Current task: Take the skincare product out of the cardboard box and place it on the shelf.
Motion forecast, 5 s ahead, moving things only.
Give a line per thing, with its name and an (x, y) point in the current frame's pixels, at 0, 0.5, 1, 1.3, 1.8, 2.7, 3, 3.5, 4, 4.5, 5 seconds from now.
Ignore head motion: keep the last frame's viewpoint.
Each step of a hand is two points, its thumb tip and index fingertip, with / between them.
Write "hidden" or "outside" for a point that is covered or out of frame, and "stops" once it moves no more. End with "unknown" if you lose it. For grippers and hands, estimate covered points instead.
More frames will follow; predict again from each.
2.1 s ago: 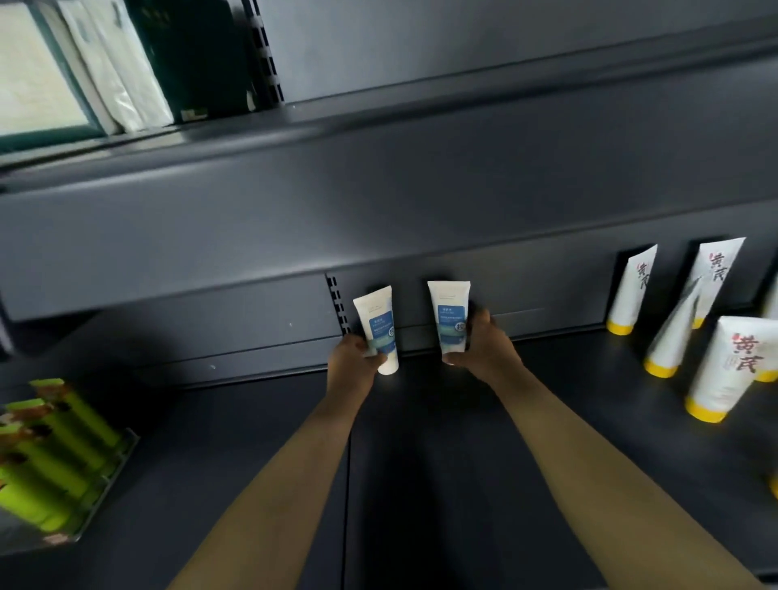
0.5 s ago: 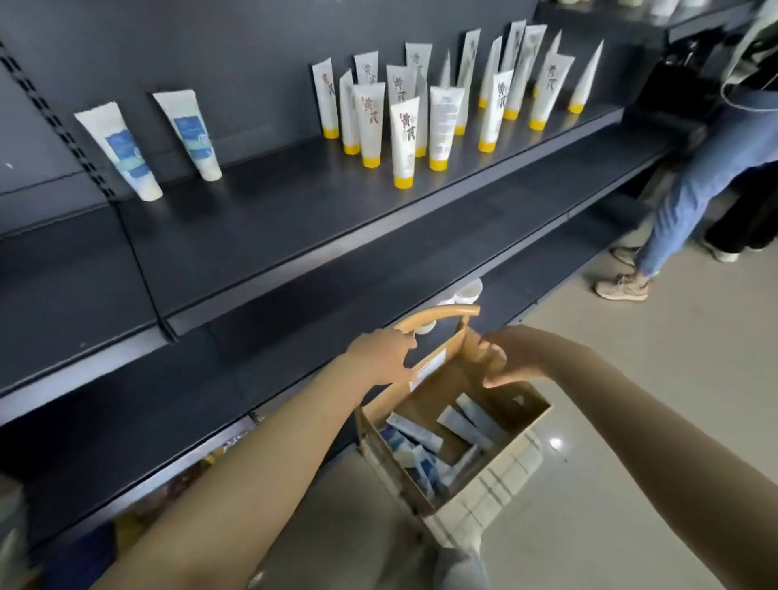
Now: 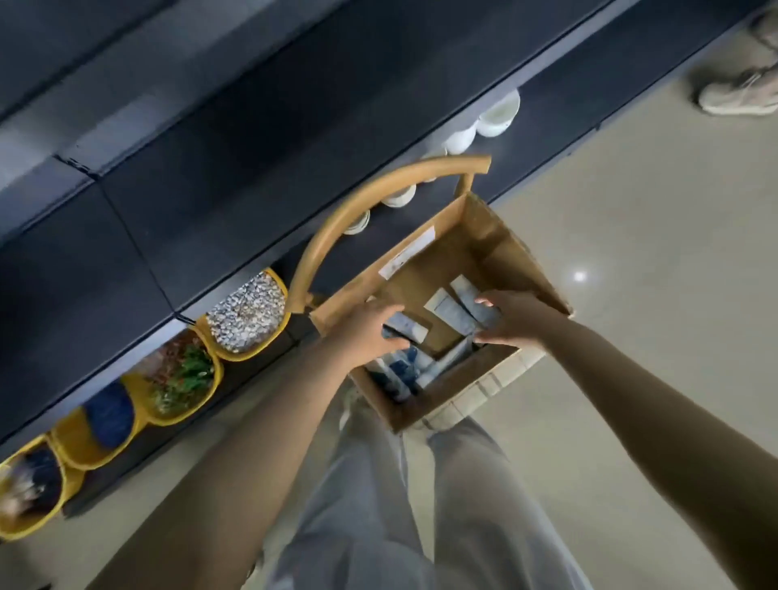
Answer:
white tube with blue label: hidden (392, 360) (394, 354) (396, 353) (396, 350) outside hidden hidden outside outside outside
white tube with blue label: (470, 299) (470, 299) (473, 298) (460, 305) (458, 295) (85, 218) outside hidden outside outside outside
left hand: (410, 340)/(402, 305) (382, 365)/(380, 358) (398, 334)/(389, 336) (399, 329)/(395, 334) (393, 331)/(393, 329) outside unknown
right hand: (469, 338)/(474, 297) (467, 319)/(480, 294) (463, 296)/(480, 284) (456, 304)/(467, 297) (463, 290)/(464, 281) (81, 216)/(89, 174) outside unknown

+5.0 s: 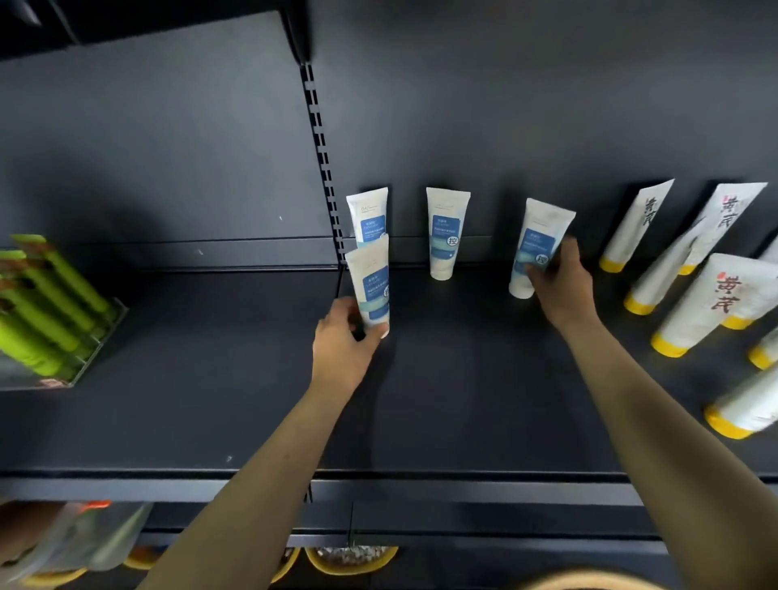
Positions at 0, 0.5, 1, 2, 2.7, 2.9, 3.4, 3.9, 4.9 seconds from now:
white tube with blue label: (537, 247) (540, 226) stops
left hand: (385, 328)/(365, 306) (385, 313)/(361, 291) (376, 351)/(346, 340) outside outside outside outside outside outside
right hand: (527, 265)/(545, 248) (530, 245)/(545, 231) (531, 320)/(544, 283) outside outside outside outside outside outside

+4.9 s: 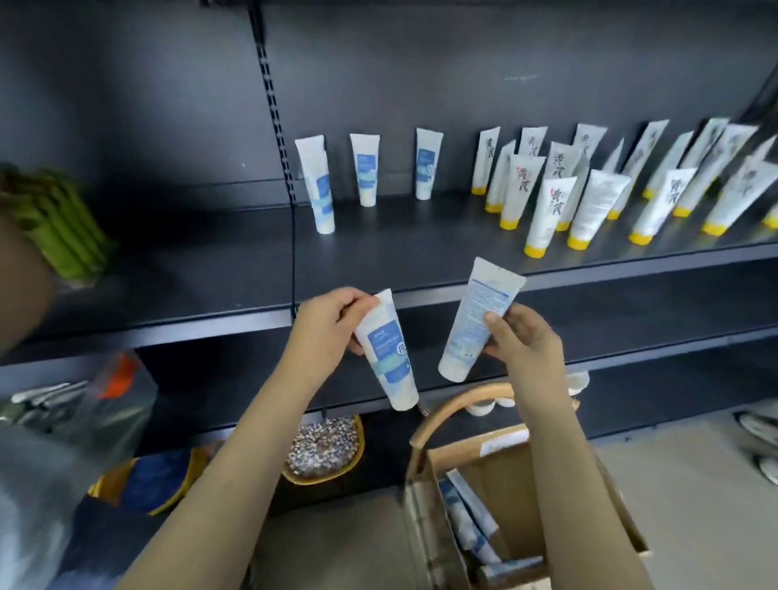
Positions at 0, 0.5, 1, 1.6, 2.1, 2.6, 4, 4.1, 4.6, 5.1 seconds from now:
white tube with blue label: (388, 350) (335, 260) (359, 214) (371, 202) (377, 191) stops
white tube with blue label: (479, 319) (418, 228) (425, 206) (428, 201) (443, 182) stops
left hand: (368, 301)/(374, 310) (327, 221)/(324, 225) (360, 190)/(358, 186) (375, 209)/(366, 201) (384, 212)/(373, 206) (384, 211)/(371, 203) (519, 417)/(542, 382) (530, 437)/(548, 403) (503, 493)/(508, 469) (482, 506)/(490, 489)
right hand: (489, 315)/(488, 306) (426, 226)/(434, 221) (429, 208)/(437, 199) (422, 222)/(431, 202) (438, 209)/(447, 184) (428, 207)/(443, 188) (560, 466)/(577, 402) (576, 485)/(590, 423) (559, 526)/(555, 493) (531, 537)/(535, 530)

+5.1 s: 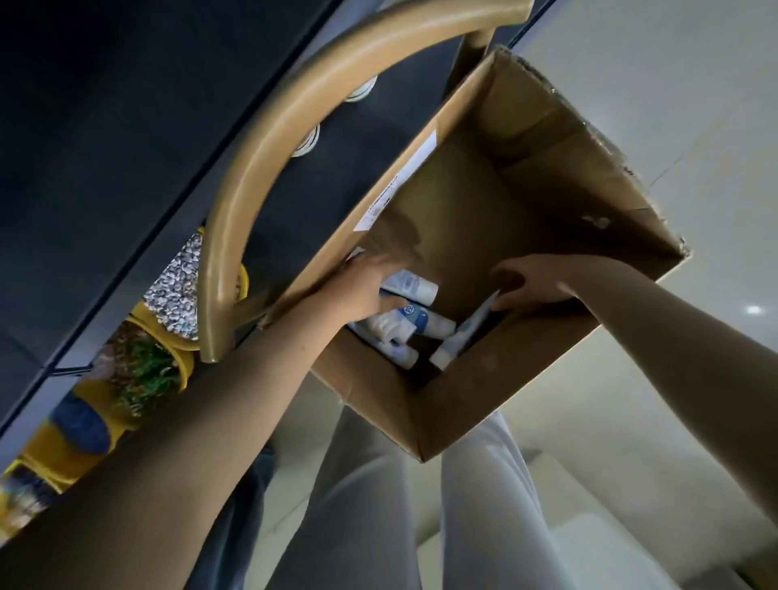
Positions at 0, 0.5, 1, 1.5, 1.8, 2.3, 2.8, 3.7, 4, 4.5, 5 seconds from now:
white tube with blue label: (407, 285) (406, 290) (394, 298) (359, 364) outside hidden hidden hidden hidden hidden hidden
white tube with blue label: (464, 330) (460, 329) (446, 322) (609, 333) hidden hidden hidden hidden hidden hidden hidden
left hand: (405, 298)/(410, 257) (409, 290)/(392, 273) (395, 293)/(389, 275) (353, 365)/(344, 321) unknown
right hand: (486, 304)/(490, 270) (474, 287)/(476, 279) (455, 294)/(452, 285) (654, 224)/(622, 211) unknown

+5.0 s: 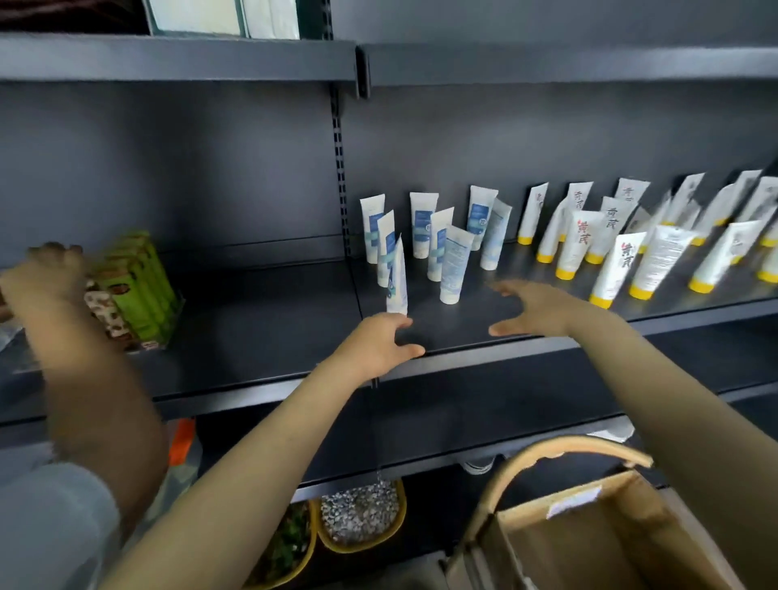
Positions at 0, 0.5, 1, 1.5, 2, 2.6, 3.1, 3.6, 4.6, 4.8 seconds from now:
white tube with blue label: hidden hidden hidden outside outside outside outside outside (636, 444) (627, 384)
white tube with blue label: outside outside outside outside outside outside outside outside (716, 430) (706, 361)
left hand: (423, 346)/(410, 316) (589, 401)/(588, 343) (622, 533)/(619, 496) (554, 577)/(551, 554) outside/(517, 560) outside/(523, 570) (539, 588)/(532, 564) (545, 583)/(532, 562) (630, 426)/(631, 416) (614, 354)/(616, 347)
right hand: (488, 331)/(491, 284) (678, 436)/(664, 361) (715, 579)/(694, 526) outside/(607, 579) outside outside outside outside (729, 425)/(712, 414) (718, 351)/(703, 333)

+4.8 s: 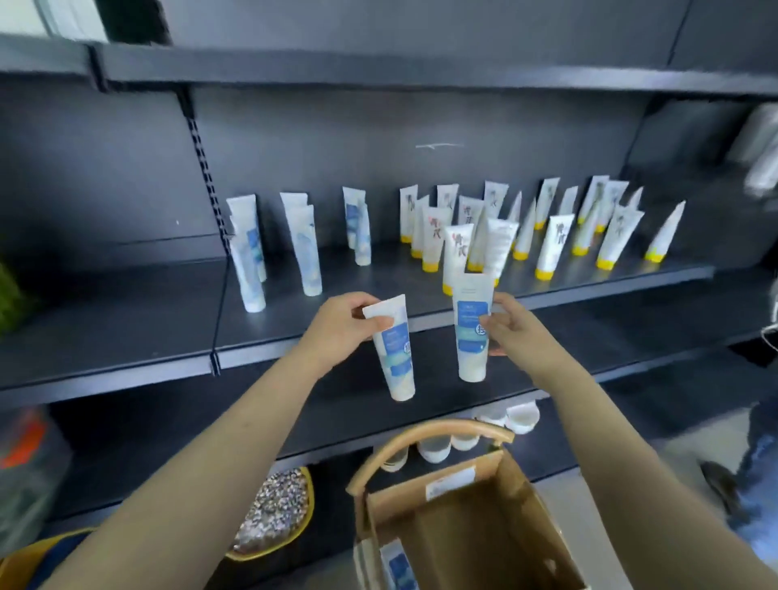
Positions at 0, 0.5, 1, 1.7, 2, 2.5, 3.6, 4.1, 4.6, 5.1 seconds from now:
white tube with blue label: (393, 347) (260, 314) (240, 298) (245, 288) stops
white tube with blue label: (473, 326) (359, 290) (348, 274) (364, 254) stops
left hand: (388, 322)/(388, 315) (254, 285)/(259, 273) (229, 275)/(234, 263) (237, 266)/(238, 256) (241, 271)/(243, 255) (239, 269)/(238, 257) (207, 270)/(208, 232) (279, 373)/(298, 315) (447, 450)/(458, 398) (445, 537)/(449, 500)
right hand: (479, 317)/(472, 302) (361, 290)/(371, 282) (346, 275)/(358, 263) (361, 258)/(367, 242) (355, 258)/(368, 239) (365, 254)/(368, 237) (334, 282)/(346, 249) (370, 402)/(393, 326) (526, 482)/(520, 415) (516, 535)/(510, 496)

